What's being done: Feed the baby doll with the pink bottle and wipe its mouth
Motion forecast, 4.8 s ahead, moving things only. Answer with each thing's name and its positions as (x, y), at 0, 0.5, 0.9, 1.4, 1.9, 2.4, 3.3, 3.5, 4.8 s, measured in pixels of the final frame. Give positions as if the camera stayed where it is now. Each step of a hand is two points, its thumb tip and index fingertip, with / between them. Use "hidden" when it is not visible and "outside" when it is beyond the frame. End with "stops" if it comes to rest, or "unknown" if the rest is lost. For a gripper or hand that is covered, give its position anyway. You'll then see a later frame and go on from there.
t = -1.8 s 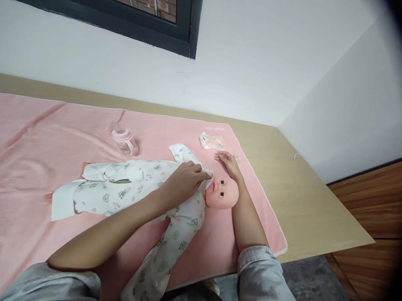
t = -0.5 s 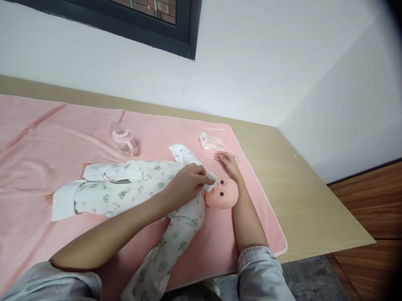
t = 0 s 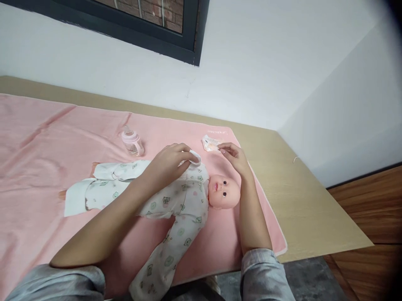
pink baby bottle: (131, 141) (131, 141) (131, 141) (131, 141) (130, 142) (134, 142) (196, 155) (197, 157) (241, 159)
clear bottle cap: (238, 161) (238, 161) (238, 161) (238, 161) (237, 161) (237, 160) (227, 143) (212, 149) (249, 152)
white wipe: (195, 157) (183, 156) (206, 151) (212, 135) (213, 142) stops
left hand: (187, 160)/(196, 164) (174, 156)/(182, 160) (140, 135)/(147, 128) (112, 135)/(104, 124) (130, 149)/(126, 130) (132, 150)/(132, 133) (193, 167)/(197, 137) (197, 170)/(201, 141) (195, 252)/(200, 255)
right hand: (221, 152)/(219, 150) (189, 167)/(182, 169) (212, 152)/(209, 153) (215, 140)/(216, 134) (229, 146)/(227, 145) (233, 162)/(241, 154) (220, 156)/(236, 130) (207, 163)/(218, 135) (240, 158)/(260, 146)

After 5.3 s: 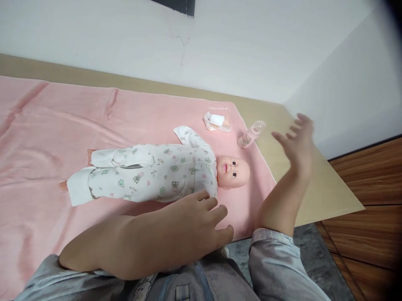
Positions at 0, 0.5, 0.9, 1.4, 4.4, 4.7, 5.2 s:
left hand: (203, 231)/(219, 233) (208, 231)/(214, 236) (209, 229)/(208, 234) (206, 225)/(202, 230) (209, 221)/(216, 226) (209, 227)/(213, 232) (210, 227)/(212, 230)
right hand: (270, 134)/(295, 115) (225, 227)/(242, 241) (217, 225)/(238, 235) (218, 225)/(239, 229) (222, 220)/(234, 220) stops

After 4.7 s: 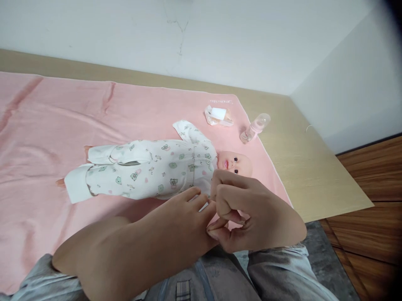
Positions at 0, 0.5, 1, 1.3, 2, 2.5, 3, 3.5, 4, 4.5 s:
pink baby bottle: (252, 130) (252, 130) (252, 130) (252, 130) (252, 130) (259, 130) hidden (203, 139) (176, 124) (125, 111)
clear bottle cap: (263, 120) (263, 120) (263, 120) (263, 120) (263, 120) (271, 119) hidden hidden hidden (250, 136)
right hand: (224, 222)/(237, 224) (222, 221)/(234, 222) (218, 221)/(234, 222) (233, 226)/(266, 221) (257, 122)/(276, 107) (250, 128)/(268, 113) (249, 114)/(282, 84) (191, 153)/(217, 103) (263, 111)/(297, 83) (243, 138)/(250, 129)

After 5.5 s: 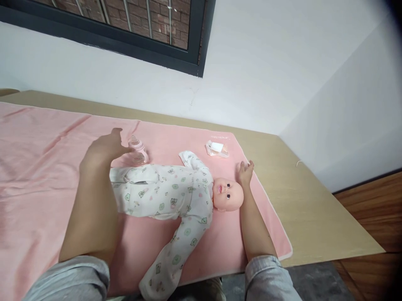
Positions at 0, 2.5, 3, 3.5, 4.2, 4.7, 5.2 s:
pink baby bottle: (136, 149) (136, 149) (136, 149) (140, 151) (160, 141) (186, 177) (192, 180)
baby doll in white pajamas: (171, 192) (185, 195) hidden hidden (171, 193) stops
left hand: (138, 149)/(122, 132) (239, 166)/(233, 173) (145, 121)/(141, 117) (147, 152)/(138, 140) (163, 138)/(160, 122) (183, 185)/(189, 166) (186, 186)/(202, 177)

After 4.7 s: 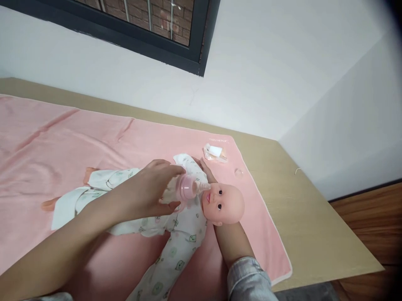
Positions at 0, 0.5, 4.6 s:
pink baby bottle: (180, 189) (187, 192) (184, 191)
left hand: (176, 198)/(184, 176) (179, 199)/(198, 188) (179, 196)/(193, 181)

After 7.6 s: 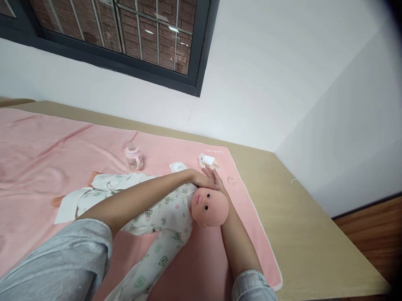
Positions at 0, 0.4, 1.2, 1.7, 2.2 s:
white wipe: (208, 160) (208, 160) (211, 169) (198, 198) (191, 194)
left hand: (219, 187)/(218, 186) (218, 194)/(212, 197) (201, 162)/(207, 157) (195, 192)/(201, 185) (187, 198)/(181, 197)
right hand: (215, 166)/(205, 166) (218, 166)/(210, 166) (220, 165)/(217, 165) (206, 191)/(204, 185) (201, 187)/(197, 178)

